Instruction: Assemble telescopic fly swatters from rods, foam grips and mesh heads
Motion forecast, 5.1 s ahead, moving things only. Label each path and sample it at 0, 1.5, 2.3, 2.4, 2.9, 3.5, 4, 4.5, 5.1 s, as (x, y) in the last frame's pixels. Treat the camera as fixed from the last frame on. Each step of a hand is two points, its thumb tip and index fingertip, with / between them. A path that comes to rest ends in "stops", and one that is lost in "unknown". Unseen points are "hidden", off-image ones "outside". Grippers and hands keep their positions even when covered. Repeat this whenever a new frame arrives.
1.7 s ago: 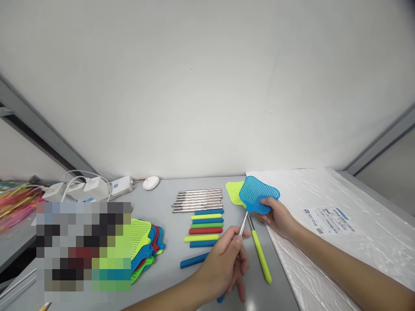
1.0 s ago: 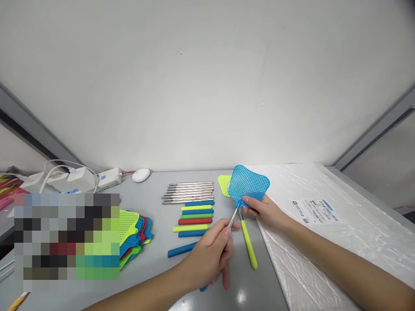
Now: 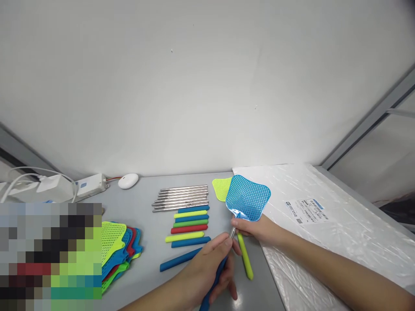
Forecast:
blue telescopic fly swatter: (233, 233) (231, 241) (247, 223) (247, 222) (247, 221) (260, 211) (257, 207) (266, 225) (261, 216)
left hand: (228, 237)/(239, 255) (235, 239)/(239, 256) (233, 247)/(248, 269) (232, 245)/(246, 268) (234, 240)/(235, 268) (217, 234)/(207, 245) (195, 230)/(181, 241) (211, 244)/(207, 235) (197, 230)/(181, 236)
right hand: (232, 221)/(238, 229) (230, 228)/(232, 229) (246, 201)/(255, 214) (241, 210)/(251, 225) (242, 202)/(255, 223) (257, 195)/(269, 216) (258, 191)/(270, 211) (239, 219)/(255, 237) (242, 206)/(259, 223)

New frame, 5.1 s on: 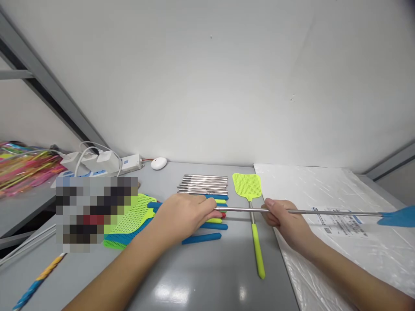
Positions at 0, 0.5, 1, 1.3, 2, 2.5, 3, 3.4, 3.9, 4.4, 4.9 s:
blue telescopic fly swatter: (285, 212) (277, 192) (294, 206) (289, 202) (299, 213) (300, 207) (287, 205) (282, 210) (267, 207) (251, 200) (263, 194)
left hand: (218, 212)/(203, 216) (198, 199)/(181, 200) (221, 215)/(200, 204) (203, 203)/(185, 197) (210, 203)/(196, 204) (198, 192)/(188, 201) (208, 177)/(189, 186) (255, 209)/(235, 198) (209, 202)/(195, 204) (181, 182)/(167, 192) (189, 186)/(180, 195)
right hand: (265, 199)/(281, 219) (287, 180)/(304, 201) (271, 195)/(285, 216) (279, 189)/(295, 208) (267, 199)/(282, 219) (273, 195)/(289, 214) (276, 189)/(287, 216) (273, 196)/(285, 221) (274, 194)/(289, 217) (280, 189)/(294, 215) (292, 182)/(303, 206)

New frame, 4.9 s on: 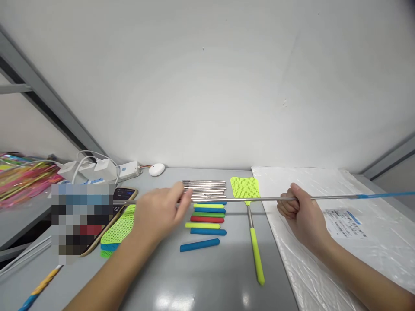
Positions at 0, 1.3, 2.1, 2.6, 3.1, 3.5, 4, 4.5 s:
blue telescopic fly swatter: (259, 199) (281, 196) (286, 197) (293, 206) (285, 207) (277, 202) (288, 208) (293, 211)
left hand: (187, 193)/(177, 202) (207, 210)/(185, 206) (168, 185)/(179, 196) (196, 205)/(209, 205) (184, 189)/(169, 212) (173, 184)/(161, 206) (185, 191)/(175, 213) (187, 189)/(173, 209)
right hand: (288, 186)/(300, 210) (293, 182)/(304, 202) (288, 183)/(301, 205) (279, 194)/(291, 218) (279, 194)/(293, 219) (280, 192)/(292, 216) (278, 196)/(292, 221) (276, 198)/(289, 224)

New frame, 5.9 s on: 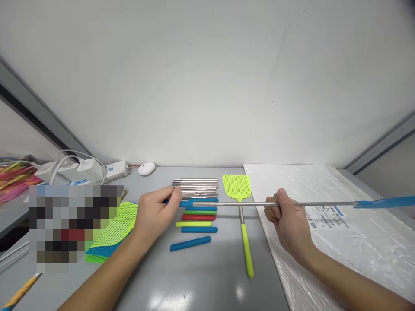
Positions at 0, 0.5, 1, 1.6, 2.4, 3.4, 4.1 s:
blue telescopic fly swatter: (272, 204) (249, 192) (264, 209) (241, 197) (237, 196) (253, 212) (264, 210)
left hand: (179, 192)/(165, 210) (151, 181)/(140, 201) (186, 197)/(171, 216) (155, 193)/(142, 217) (172, 193)/(165, 209) (216, 212)/(205, 235) (258, 229)/(250, 250)
right hand: (277, 190)/(285, 217) (292, 177)/(287, 195) (279, 196)/(257, 198) (284, 191)/(267, 180) (278, 188)/(259, 190) (269, 204)/(248, 208) (263, 189)/(254, 196)

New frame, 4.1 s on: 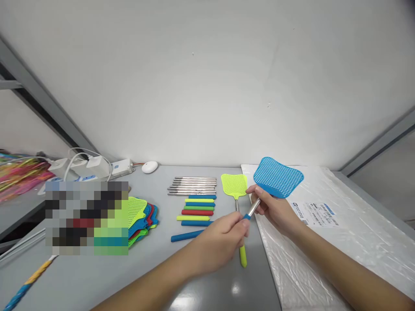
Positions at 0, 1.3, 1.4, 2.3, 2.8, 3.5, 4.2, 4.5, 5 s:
blue telescopic fly swatter: (257, 204) (251, 214) (252, 214) (251, 208) (251, 209) (248, 209) (246, 205) stops
left hand: (250, 220)/(242, 238) (256, 287)/(241, 257) (256, 278)/(244, 254) (255, 260)/(246, 246) (256, 258)/(247, 243) (203, 234)/(196, 231) (207, 263)/(197, 254) (205, 256)/(197, 247) (196, 245)/(184, 234)
right hand: (257, 186)/(249, 192) (248, 204)/(263, 218) (249, 204)/(261, 218) (249, 196)/(256, 211) (249, 197)/(257, 212) (234, 199)/(247, 204) (188, 179)/(191, 182) (189, 180)/(193, 183) (196, 178)/(193, 179)

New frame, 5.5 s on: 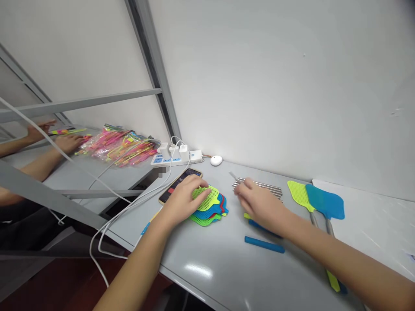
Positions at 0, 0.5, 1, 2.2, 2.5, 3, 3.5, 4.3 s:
telescopic metal rod: (243, 186) (222, 205) (323, 228) (311, 253) (286, 239) (328, 212) (344, 221) (349, 225)
blue mesh swatter head: (213, 210) (208, 211) (255, 217) (262, 230) (250, 226) (272, 269) stops
blue foam grip: (265, 244) (265, 244) (265, 244) (265, 244) (276, 242) (301, 216) (306, 217) (293, 232)
left hand: (208, 189)/(209, 190) (207, 199)/(211, 195) (210, 199)/(212, 203) (272, 197)/(259, 207) (265, 196)/(250, 205) (281, 259)/(263, 240) (299, 233)/(290, 232) (304, 238)/(302, 239)
right hand: (241, 196)/(238, 197) (229, 213)/(227, 218) (296, 231)/(290, 219) (300, 250)/(311, 264) (282, 252)/(286, 249) (310, 227)/(310, 223) (316, 232)/(314, 227) (343, 225)/(354, 221)

